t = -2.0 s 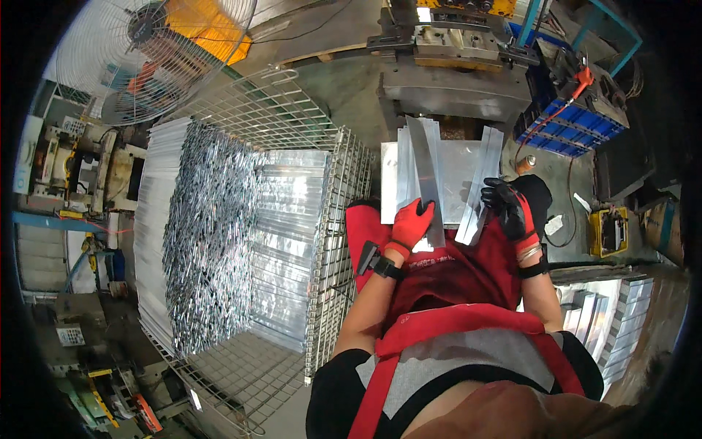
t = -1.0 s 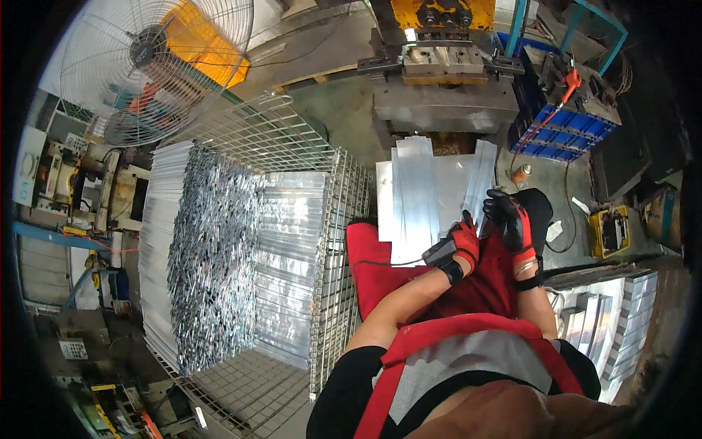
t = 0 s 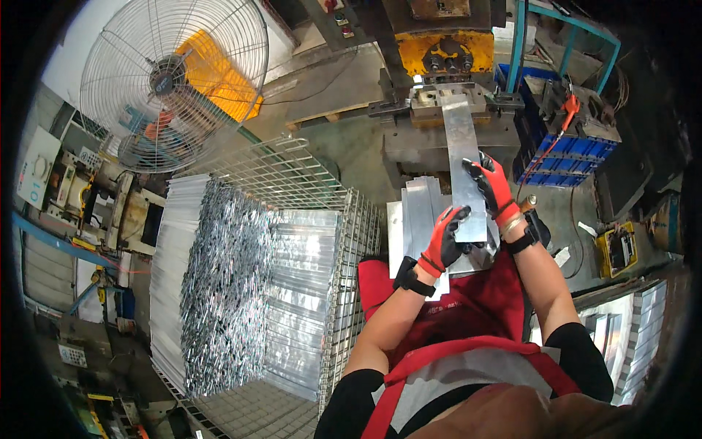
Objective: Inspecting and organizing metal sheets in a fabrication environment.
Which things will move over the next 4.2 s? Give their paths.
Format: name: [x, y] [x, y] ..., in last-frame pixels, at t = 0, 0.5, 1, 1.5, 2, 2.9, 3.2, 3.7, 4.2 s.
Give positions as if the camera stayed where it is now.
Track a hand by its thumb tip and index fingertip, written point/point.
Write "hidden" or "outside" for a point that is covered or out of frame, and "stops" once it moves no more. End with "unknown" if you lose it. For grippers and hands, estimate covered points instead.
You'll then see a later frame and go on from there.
long flat metal strip: [465, 170] [461, 157] [459, 158] [459, 158] [450, 177] [461, 159] stops
left hand: [470, 233]/[472, 215] [455, 191]/[464, 189] [457, 189]/[463, 192] [457, 190]/[465, 191] [435, 230]/[431, 226] [455, 196]/[475, 202] [456, 190]/[472, 199] [457, 190]/[473, 201] [458, 194]/[473, 206]
right hand: [469, 163]/[467, 161] [469, 150]/[463, 150] [467, 149]/[462, 149] [467, 151]/[460, 150] [480, 182]/[480, 155] [467, 144]/[462, 145] stops

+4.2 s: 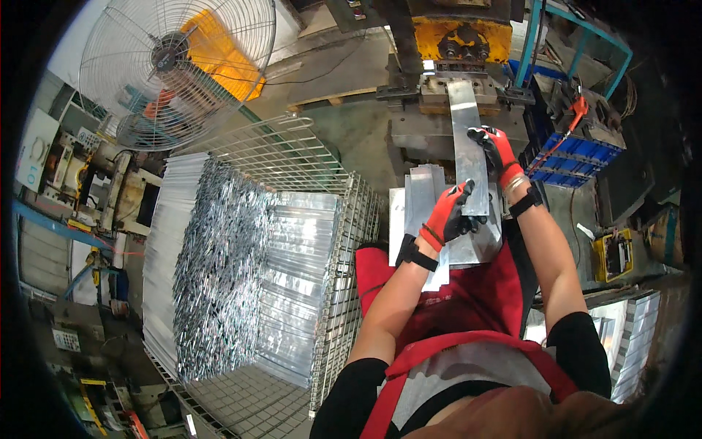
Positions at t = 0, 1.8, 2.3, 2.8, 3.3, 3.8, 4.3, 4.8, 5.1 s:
long flat metal strip: [468, 147] [475, 213] [441, 227] hidden hidden hidden hidden hidden hidden
bundle of metal strips: [424, 214] [424, 214] [424, 214] [428, 229] [426, 225] [427, 227] [430, 232] [432, 239] [434, 238]
left hand: [466, 183]/[481, 196] [445, 277]/[452, 272] [432, 282]/[430, 274] [414, 267]/[395, 262] [429, 279]/[417, 259] [425, 268]/[411, 275] [417, 274]/[425, 260] [430, 283]/[440, 281] [431, 282]/[440, 277]
right hand: [478, 132]/[471, 132] [494, 186]/[473, 178] [467, 235]/[464, 220] [464, 257]/[471, 240] [435, 242]/[441, 219] [449, 272]/[472, 246] [444, 266]/[445, 262] [449, 273]/[462, 253] [450, 260]/[449, 249]

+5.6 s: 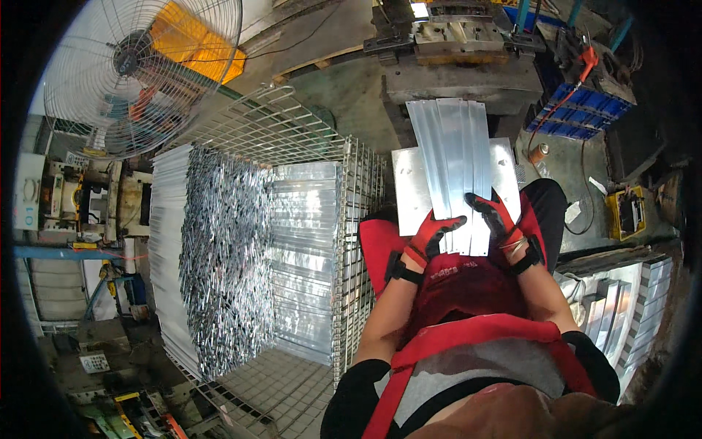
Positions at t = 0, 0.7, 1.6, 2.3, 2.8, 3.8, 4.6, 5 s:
bundle of metal strips: [454, 176] [460, 170] [456, 169] [385, 241] [335, 279] [298, 357] [312, 273] [360, 252]
left hand: [454, 218]/[463, 214] [459, 220]/[466, 207] [474, 278]/[471, 252] [407, 296]/[396, 261] [356, 303]/[360, 289] [318, 375]/[321, 364] [324, 310]/[328, 293] [357, 309]/[354, 279]
right hand: [479, 201]/[474, 187] [472, 197]/[473, 168] [478, 247]/[481, 207] [432, 253]/[415, 234] [429, 255]/[417, 243] [424, 259]/[416, 243] [355, 241]/[348, 238] [361, 232]/[353, 229]

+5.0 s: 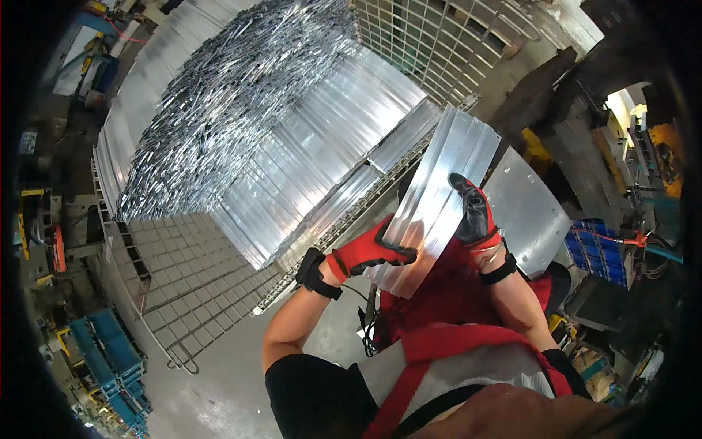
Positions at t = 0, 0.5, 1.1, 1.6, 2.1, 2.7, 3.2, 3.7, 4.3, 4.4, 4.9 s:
bundle of metal strips: [435, 201] [400, 212] [325, 210] [345, 208] [353, 208] [351, 198] [348, 209] [354, 203] stops
left hand: [404, 258]/[411, 222] [375, 275]/[383, 242] [307, 235]/[310, 218] [322, 234]/[325, 218] [328, 238]/[328, 222] [326, 226]/[316, 213] [311, 238]/[314, 240] [326, 218]/[327, 227] [300, 231]/[305, 237] [306, 236]/[306, 240] [330, 231]/[322, 235]
right hand: [465, 188]/[447, 176] [481, 199]/[449, 180] [489, 189]/[468, 187] [482, 189]/[465, 191] [475, 191]/[459, 194] stops

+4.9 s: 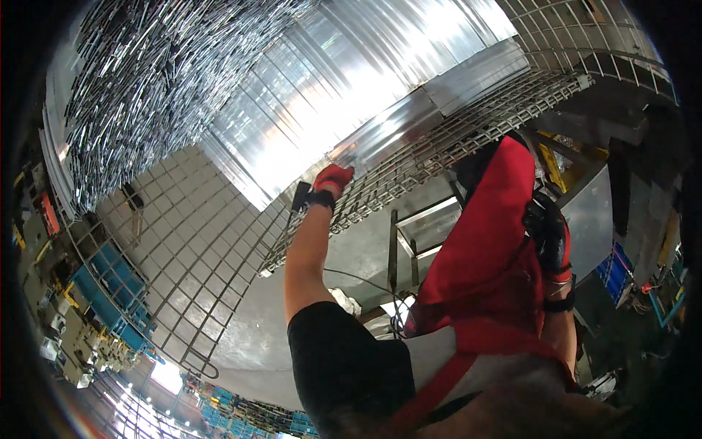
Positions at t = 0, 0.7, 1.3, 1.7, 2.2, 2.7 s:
left hand: [356, 168]/[343, 169] [392, 151]/[393, 125] [426, 75]/[418, 52] [564, 177]/[557, 141] [579, 227]/[579, 198] [584, 265]/[588, 247]
right hand: [558, 214]/[539, 196] [560, 242]/[549, 218] [531, 350]/[538, 346] [458, 347]/[460, 356] [444, 346]/[452, 361] [447, 347]/[452, 358]

